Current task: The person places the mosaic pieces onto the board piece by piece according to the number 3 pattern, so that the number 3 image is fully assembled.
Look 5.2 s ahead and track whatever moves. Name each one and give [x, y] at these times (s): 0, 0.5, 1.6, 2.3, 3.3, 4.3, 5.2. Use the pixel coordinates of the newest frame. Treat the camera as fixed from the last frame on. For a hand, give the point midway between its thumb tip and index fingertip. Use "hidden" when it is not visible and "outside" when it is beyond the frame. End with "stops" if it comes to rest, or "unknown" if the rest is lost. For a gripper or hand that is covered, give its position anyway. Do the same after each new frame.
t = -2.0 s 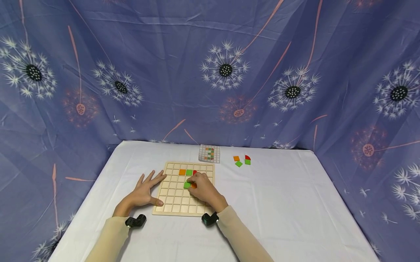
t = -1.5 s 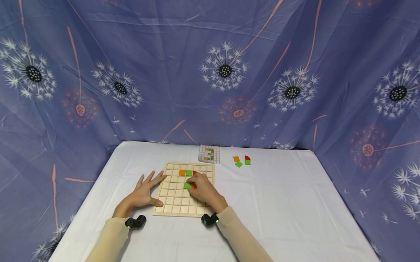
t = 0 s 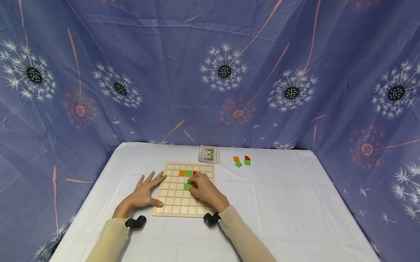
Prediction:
green square mosaic tile: [238, 164] [238, 164] [238, 164] [238, 165] [238, 165] [229, 170] [204, 188]
right hand: [188, 187] [200, 179] [235, 164] [239, 166] [239, 167] [229, 172] [203, 190]

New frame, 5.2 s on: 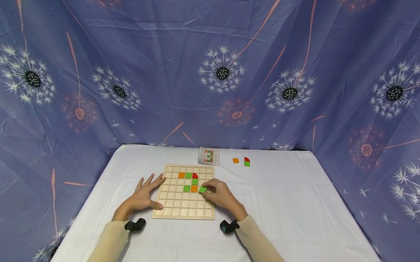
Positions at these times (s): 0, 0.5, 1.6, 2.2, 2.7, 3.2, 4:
green square mosaic tile: [203, 190] [195, 194] stops
right hand: [202, 192] [194, 196] [193, 199] [193, 198] [192, 199] [193, 199] [210, 185]

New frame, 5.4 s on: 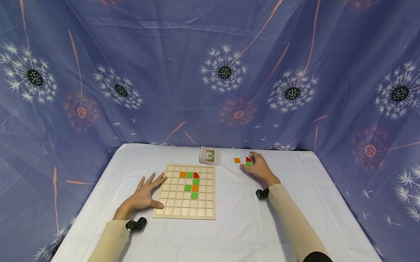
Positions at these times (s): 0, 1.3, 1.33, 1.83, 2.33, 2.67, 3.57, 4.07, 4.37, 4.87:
red quarter-circle mosaic tile: [248, 159] [248, 159] [248, 159] [247, 159] [243, 160] [238, 162] [220, 179] [211, 190] [204, 197] [197, 201]
right hand: [246, 160] [247, 161] [247, 161] [246, 161] [242, 162] [237, 163] [217, 183] [208, 194] [201, 202] [194, 206]

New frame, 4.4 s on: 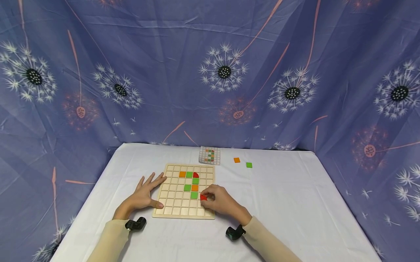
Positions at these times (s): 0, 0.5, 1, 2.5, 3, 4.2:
red quarter-circle mosaic tile: [203, 197] [197, 201] [195, 203] stops
right hand: [200, 201] [193, 206] stops

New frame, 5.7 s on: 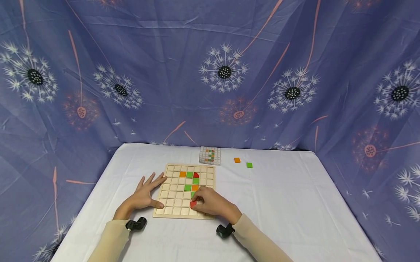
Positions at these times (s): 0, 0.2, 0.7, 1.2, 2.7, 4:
right hand: [191, 208] [192, 207] [192, 207] [192, 207] [236, 170] [250, 166]

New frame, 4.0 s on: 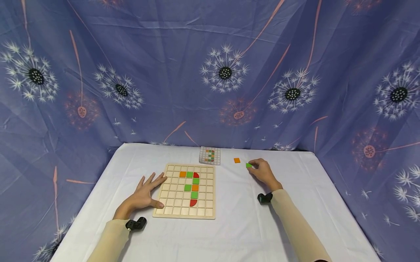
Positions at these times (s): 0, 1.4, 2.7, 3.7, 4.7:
green square mosaic tile: [249, 166] [234, 172] [202, 191] [190, 200] [186, 202]
right hand: [249, 167] [234, 174] [200, 194] [187, 204] [183, 206]

